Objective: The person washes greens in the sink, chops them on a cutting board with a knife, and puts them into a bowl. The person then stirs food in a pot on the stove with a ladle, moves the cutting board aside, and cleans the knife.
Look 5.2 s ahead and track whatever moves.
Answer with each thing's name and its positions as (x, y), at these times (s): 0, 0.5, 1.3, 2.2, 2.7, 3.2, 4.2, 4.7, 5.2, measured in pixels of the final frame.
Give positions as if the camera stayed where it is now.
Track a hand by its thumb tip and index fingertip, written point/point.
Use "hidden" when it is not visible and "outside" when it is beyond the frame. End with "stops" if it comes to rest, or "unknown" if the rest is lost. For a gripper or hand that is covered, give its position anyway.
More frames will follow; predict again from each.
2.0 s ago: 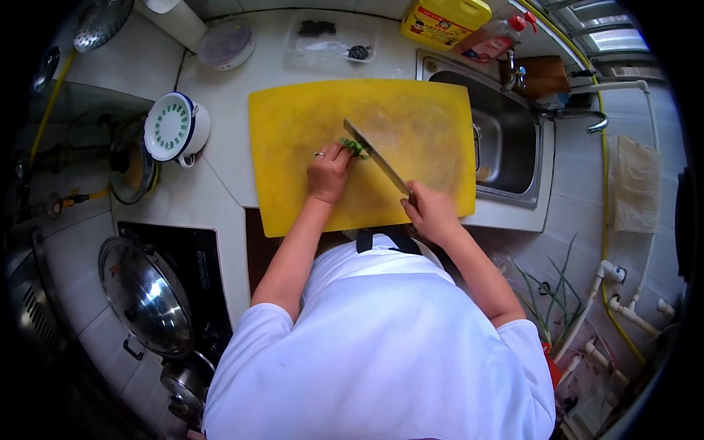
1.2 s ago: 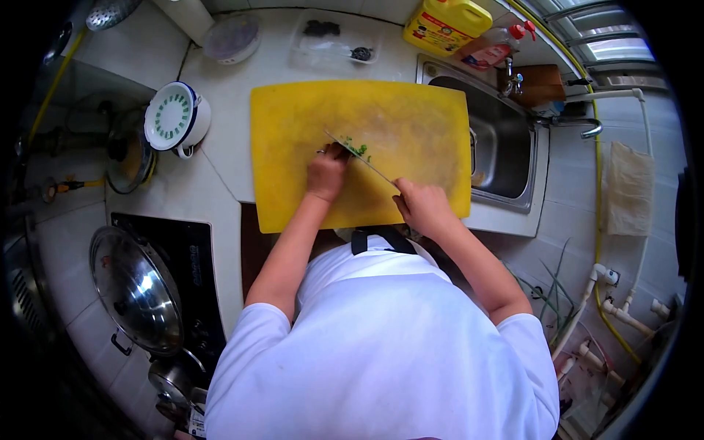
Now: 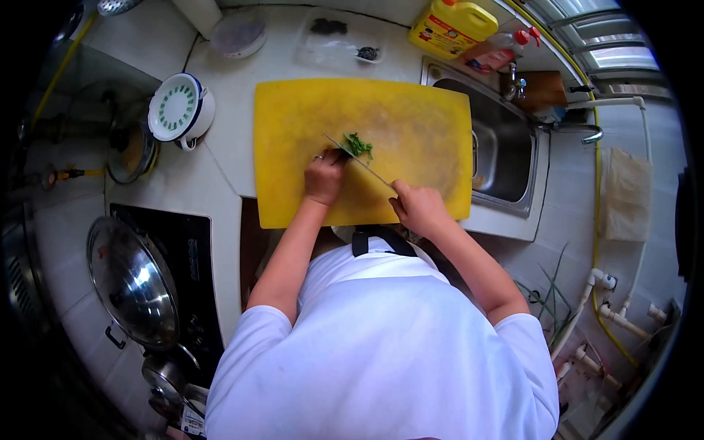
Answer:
steel cleaver: (362, 164) (357, 164) (349, 165) (349, 166) (350, 162) (346, 165) (371, 192) (376, 188) (390, 178)
left hand: (342, 162)/(348, 157) (337, 166)/(343, 160) (330, 170)/(336, 165) (324, 177)/(328, 170) (314, 178)/(313, 172) (299, 182)/(298, 178) (302, 182)/(294, 178) (356, 171)/(317, 146) (310, 163)/(304, 167)
right hand: (394, 201)/(397, 191) (392, 199)/(397, 191) (381, 201)/(386, 192) (379, 201)/(385, 194) (378, 199)/(383, 192) (373, 202)/(381, 195) (423, 203)/(408, 194) (427, 184)/(406, 179) (440, 195)/(429, 184)

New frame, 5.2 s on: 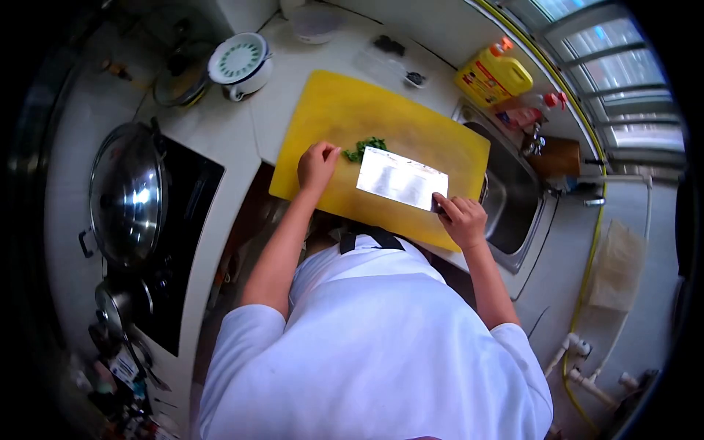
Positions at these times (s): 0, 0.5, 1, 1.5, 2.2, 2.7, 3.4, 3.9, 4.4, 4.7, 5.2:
steel cleaver: (405, 181) (417, 167) (401, 161) (361, 152) (377, 152) (371, 169) hidden hidden (276, 275) stops
bunch of chopped greens: (366, 148) (366, 148) (376, 146) (340, 157) (288, 176) (219, 301) (208, 410) (182, 416) (162, 407) (156, 407) (138, 394)
small black-handled saucepan of white liquid: hidden hidden hidden hidden hidden (135, 351) (135, 351) (135, 351) (136, 351) (137, 352) (136, 366)
left hand: (338, 149)/(332, 151) (348, 149)/(349, 142) (375, 157)/(360, 133) (340, 128)/(330, 123) (267, 173)/(278, 162) (206, 297)/(206, 291) (207, 411)/(202, 412) (181, 418)/(177, 418) (158, 405)/(157, 404) (152, 404)/(150, 403) (132, 389)/(130, 385)
right hand: (445, 211)/(438, 196) (429, 209)/(429, 212) (405, 198)/(405, 199) (368, 202)/(372, 190) (407, 185)/(404, 169) (407, 187)/(399, 170) (201, 380)/(201, 381) (166, 384)/(167, 376) (151, 376)/(154, 373) (152, 375)/(155, 375) (154, 389)/(157, 390)

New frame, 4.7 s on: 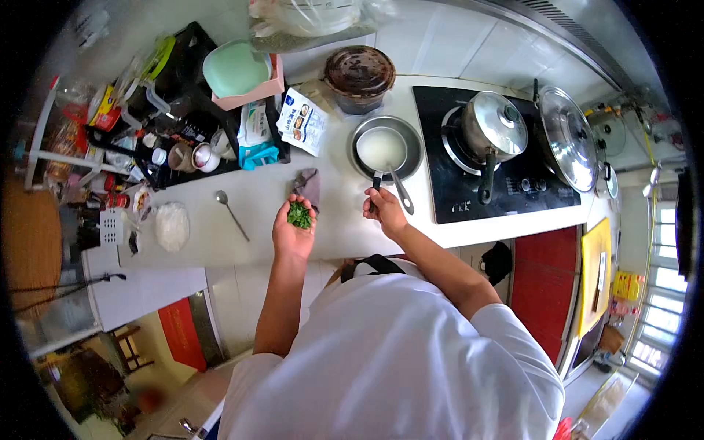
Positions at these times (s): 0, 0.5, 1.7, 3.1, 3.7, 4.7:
bunch of chopped greens: (299, 216) (325, 170) (385, 148) stops
small black-handled saucepan of white liquid: (381, 151) (400, 159) (429, 185) (378, 201) (367, 197) (368, 200)
steel ladle: (398, 186) (425, 202) (452, 225) (416, 218) (411, 202) (408, 203)
left hand: (287, 202)/(292, 198) (318, 150)/(325, 146) (383, 126)/(386, 119) (349, 141)/(351, 131) (351, 141)/(354, 130) (342, 123)/(366, 121)
right hand: (371, 189)/(365, 194) (398, 209)/(390, 214) (430, 236)/(421, 241) (406, 242)/(402, 249) (401, 229)/(394, 231) (419, 244)/(420, 223)

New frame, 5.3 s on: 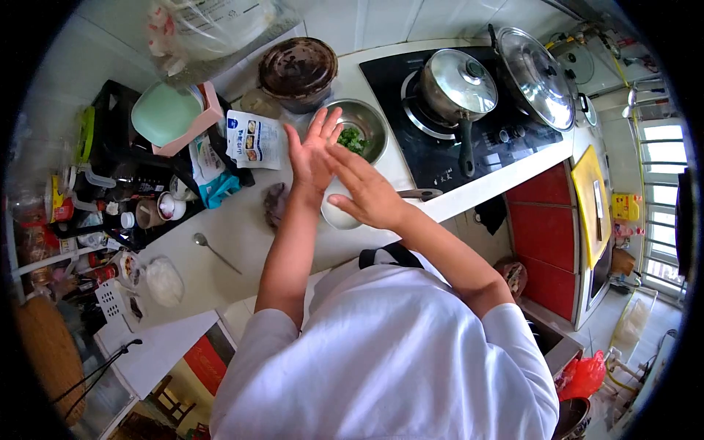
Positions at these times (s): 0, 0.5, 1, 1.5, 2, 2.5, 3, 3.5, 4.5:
small black-handled saucepan of white liquid: (339, 207) (339, 207) (339, 207) (339, 207) (339, 207) (339, 207) (339, 207) (340, 202) (301, 188)
steel ladle: (409, 194) (409, 194) (409, 194) (409, 194) (409, 194) (409, 194) (409, 194) (359, 206) (273, 232)
left hand: (283, 126)/(328, 108) (274, 132)/(318, 114) (264, 134)/(302, 109) (277, 132)/(321, 112) (270, 146)/(299, 121) (295, 152)/(303, 138) (309, 201)/(297, 186) (326, 210)/(318, 205) (280, 188)/(282, 184)
right hand: (334, 195)/(332, 155) (335, 169)/(339, 136) (348, 171)/(334, 151) (350, 126)/(350, 127) (353, 124)/(350, 117) (357, 136)/(346, 123) (403, 217)/(404, 218) (410, 190)/(406, 185) (359, 226)/(346, 215)

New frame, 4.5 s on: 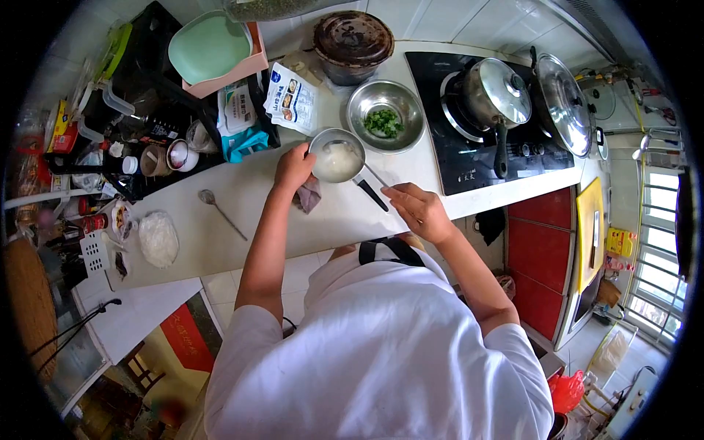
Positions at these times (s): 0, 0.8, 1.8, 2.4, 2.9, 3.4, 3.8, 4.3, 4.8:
steel ladle: (373, 173) (376, 173) (378, 180) (414, 188) (585, 184) (591, 211) (594, 203) (587, 170) (579, 164)
glass pot lid with black knob: (505, 91) (505, 91) (505, 91) (505, 91) (505, 91) (512, 95) (520, 86) (435, 102) (406, 116)
left hand: (311, 154)/(312, 151) (315, 151)/(311, 155) (282, 182)/(275, 176) (283, 193)/(274, 185) (457, 101)/(453, 95) (523, 92)/(515, 74) (528, 80)/(513, 62) (439, 95)/(428, 75) (405, 115)/(398, 99)
right hand: (398, 203)/(389, 189) (402, 196)/(396, 185) (403, 204)/(396, 190) (426, 211)/(421, 197) (590, 214)/(585, 201) (592, 237)/(587, 228) (594, 228)/(590, 218) (595, 200)/(590, 188) (591, 195)/(585, 182)

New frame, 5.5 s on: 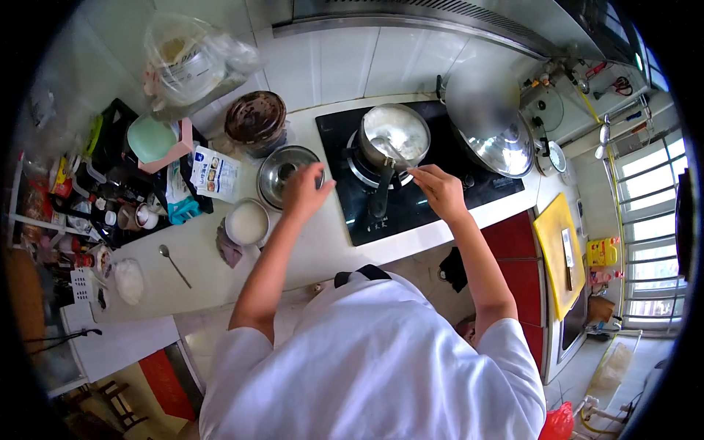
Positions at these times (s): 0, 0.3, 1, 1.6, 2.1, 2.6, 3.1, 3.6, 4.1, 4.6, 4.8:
steel ladle: (399, 155) (398, 139) (431, 158) (423, 163) (420, 182) (434, 170) (401, 151) (417, 141) (403, 161) (403, 137) (404, 149)
left hand: (332, 184)/(322, 167) (367, 207)/(363, 199) (379, 204)/(377, 200) (381, 205)/(379, 198) (380, 207)/(379, 202) (379, 207)/(378, 200) (377, 210)/(376, 206) (376, 211)/(376, 207) (378, 210)/(377, 208) (375, 209)/(376, 207) (361, 207)/(369, 213)
right hand: (419, 180)/(413, 170) (414, 161)/(408, 152) (446, 190)/(439, 177) (452, 208)/(442, 196) (456, 224)/(446, 212) (459, 195)/(453, 186) (422, 173)/(415, 165) (430, 159)/(428, 152) (422, 175)/(419, 169) (417, 160)/(413, 152) (414, 176)/(412, 168)

